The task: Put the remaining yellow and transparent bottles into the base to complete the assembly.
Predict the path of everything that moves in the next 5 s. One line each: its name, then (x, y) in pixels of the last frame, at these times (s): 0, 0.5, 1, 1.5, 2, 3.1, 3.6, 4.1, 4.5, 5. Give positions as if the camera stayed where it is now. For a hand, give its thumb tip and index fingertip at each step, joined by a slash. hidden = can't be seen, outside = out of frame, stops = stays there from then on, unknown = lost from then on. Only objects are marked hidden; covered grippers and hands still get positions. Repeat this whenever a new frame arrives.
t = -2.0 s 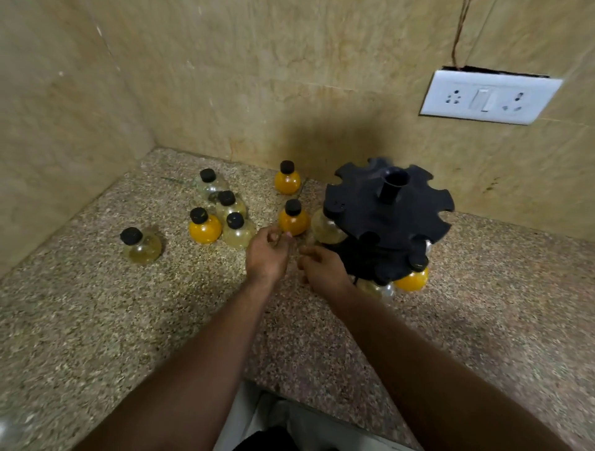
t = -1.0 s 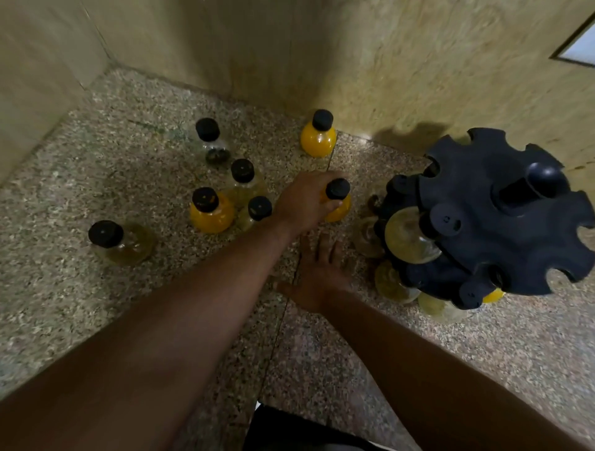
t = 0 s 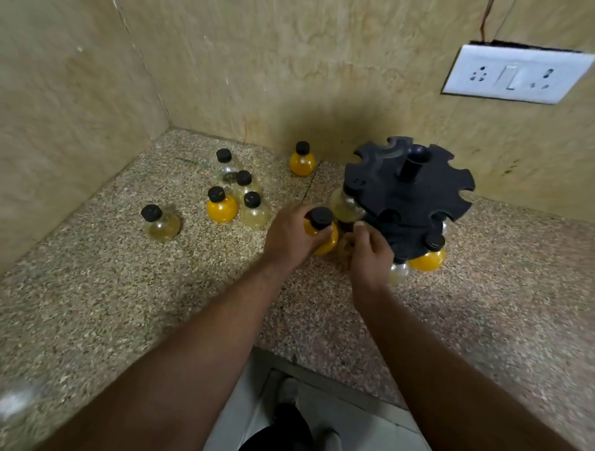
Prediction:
round yellow bottle with black cap: (322, 232) (388, 236) (384, 226) (350, 199) stops
pale transparent bottle with black cap: (255, 210) (255, 210) (255, 210) (255, 210) (255, 210) (281, 208) (341, 235) (393, 234) (386, 226) (353, 200)
left hand: (333, 229)/(320, 211) (402, 234)/(388, 206) (391, 216)/(376, 191) (314, 211)/(302, 197) (262, 212)/(242, 196) (291, 210)/(277, 193) (357, 236)/(337, 213) (407, 231)/(393, 201) (396, 218)/(383, 192) (324, 209)/(314, 198)
right hand: (361, 223)/(349, 230) (415, 214)/(412, 223) (410, 216)/(403, 222) (332, 237)/(325, 240) (267, 240)/(285, 223) (295, 234)/(304, 221) (385, 225)/(371, 229) (426, 214)/(414, 218) (413, 214)/(405, 223) (344, 224)/(341, 245)

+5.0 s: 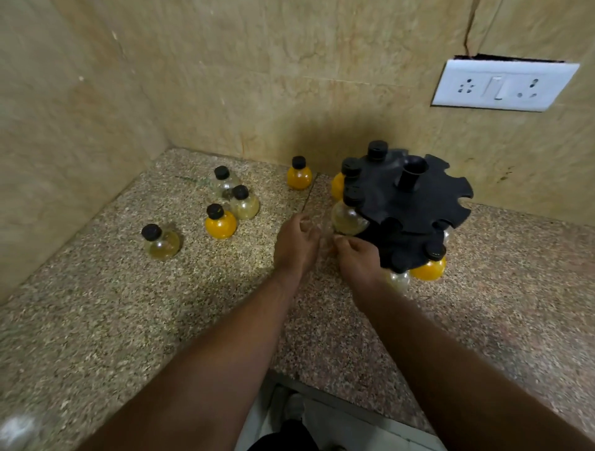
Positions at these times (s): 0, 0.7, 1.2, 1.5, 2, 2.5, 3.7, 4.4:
round yellow bottle with black cap: (220, 221) (220, 221) (221, 221) (223, 225) (282, 229) (356, 256) (347, 214) (338, 202)
black revolving bottle rack: (405, 207) (405, 207) (405, 207) (405, 207) (405, 207) (405, 207) (404, 203) (336, 199)
left hand: (319, 224)/(309, 213) (223, 231)/(197, 220) (222, 218)/(209, 207) (230, 223)/(216, 214) (292, 230)/(278, 214) (368, 248)/(353, 227) (335, 210)/(324, 196) (200, 250)/(167, 255)
right hand: (339, 238)/(337, 259) (239, 265)/(257, 240) (224, 269)/(252, 235) (242, 263)/(261, 235) (300, 230)/(307, 225) (394, 228)/(383, 240) (356, 230)/(346, 246) (234, 255)/(248, 243)

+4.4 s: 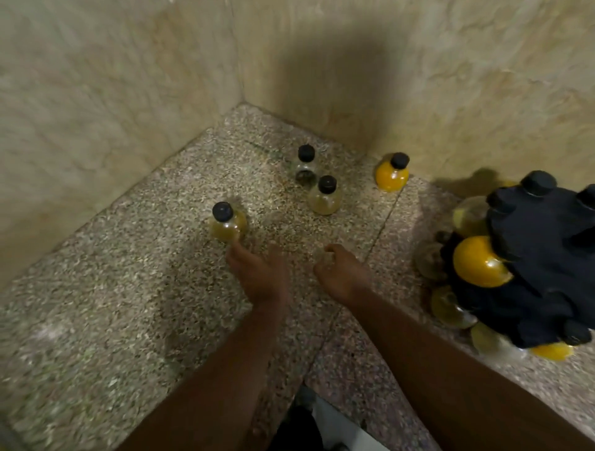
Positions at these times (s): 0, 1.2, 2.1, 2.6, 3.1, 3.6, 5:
amber transparent bottle with black cap: (228, 223) (271, 214) (537, 333) (535, 309) (483, 261) (477, 239) (477, 239)
black revolving bottle rack: (539, 260) (539, 260) outside (565, 263) (556, 264) (537, 262) (537, 262)
left hand: (274, 245)/(236, 241) (285, 212)/(265, 202) (586, 342)/(542, 295) (572, 313)/(552, 272) (491, 255)/(478, 227) (350, 226)/(334, 205) (343, 201)/(328, 181)
right hand: (313, 262)/(325, 247) (291, 251)/(306, 227) outside/(574, 350) (590, 307)/(568, 319) (530, 289)/(501, 306) (372, 254)/(371, 248) (328, 248)/(349, 225)

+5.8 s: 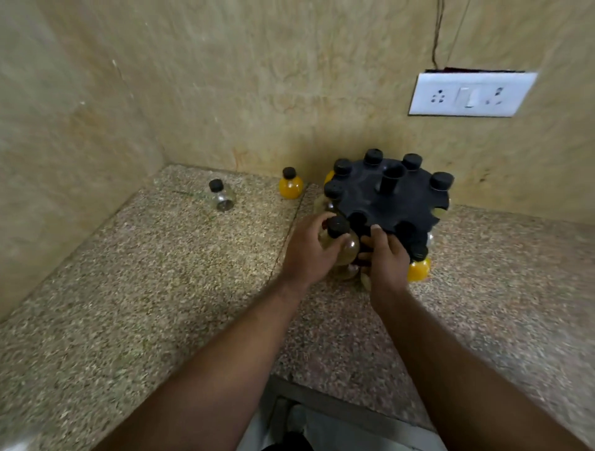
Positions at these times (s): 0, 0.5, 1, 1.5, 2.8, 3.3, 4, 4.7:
pale transparent bottle with black cap: (340, 242) (369, 242) (369, 238) (333, 188) stops
round yellow bottle with black cap: (291, 184) (291, 184) (291, 184) (291, 184) (293, 185) (280, 184) (297, 220) (358, 241)
left hand: (349, 236)/(337, 217) (378, 234)/(366, 211) (375, 225)/(361, 206) (313, 203)/(307, 195) (293, 181)/(286, 168) (281, 178)/(273, 169) (306, 216)/(292, 198) (366, 238)/(354, 211)
right hand: (377, 228)/(365, 236) (400, 228)/(390, 231) (393, 222)/(384, 227) (321, 225)/(310, 231) (267, 219)/(292, 206) (271, 222)/(290, 208) (324, 213)/(322, 215) (388, 222)/(383, 232)

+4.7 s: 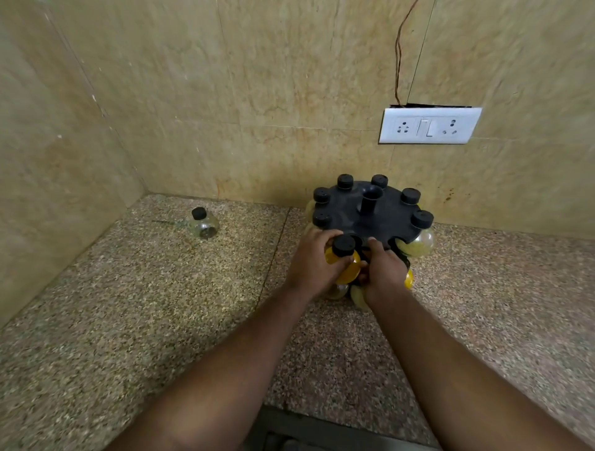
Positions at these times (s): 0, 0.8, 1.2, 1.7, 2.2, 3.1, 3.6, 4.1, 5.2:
round yellow bottle with black cap: (344, 260) (347, 253) (320, 232) stops
clear bottle with black cap: (205, 223) (205, 223) (205, 223) (205, 223) (205, 223) (212, 210) (253, 224) (312, 251) (364, 259)
left hand: (352, 256)/(340, 232) (353, 245)/(340, 223) (304, 238)/(294, 223) (235, 244)/(226, 237) (202, 223)/(181, 218) (219, 207)/(206, 200) (261, 221)/(245, 206) (321, 250)/(305, 227) (369, 252)/(359, 228)
right hand: (371, 241)/(367, 250) (369, 245)/(363, 250) (317, 259)/(309, 265) (250, 253)/(256, 250) (216, 250)/(229, 233) (222, 243)/(235, 224) (264, 233)/(274, 226) (338, 243)/(328, 250) (379, 247)/(382, 257)

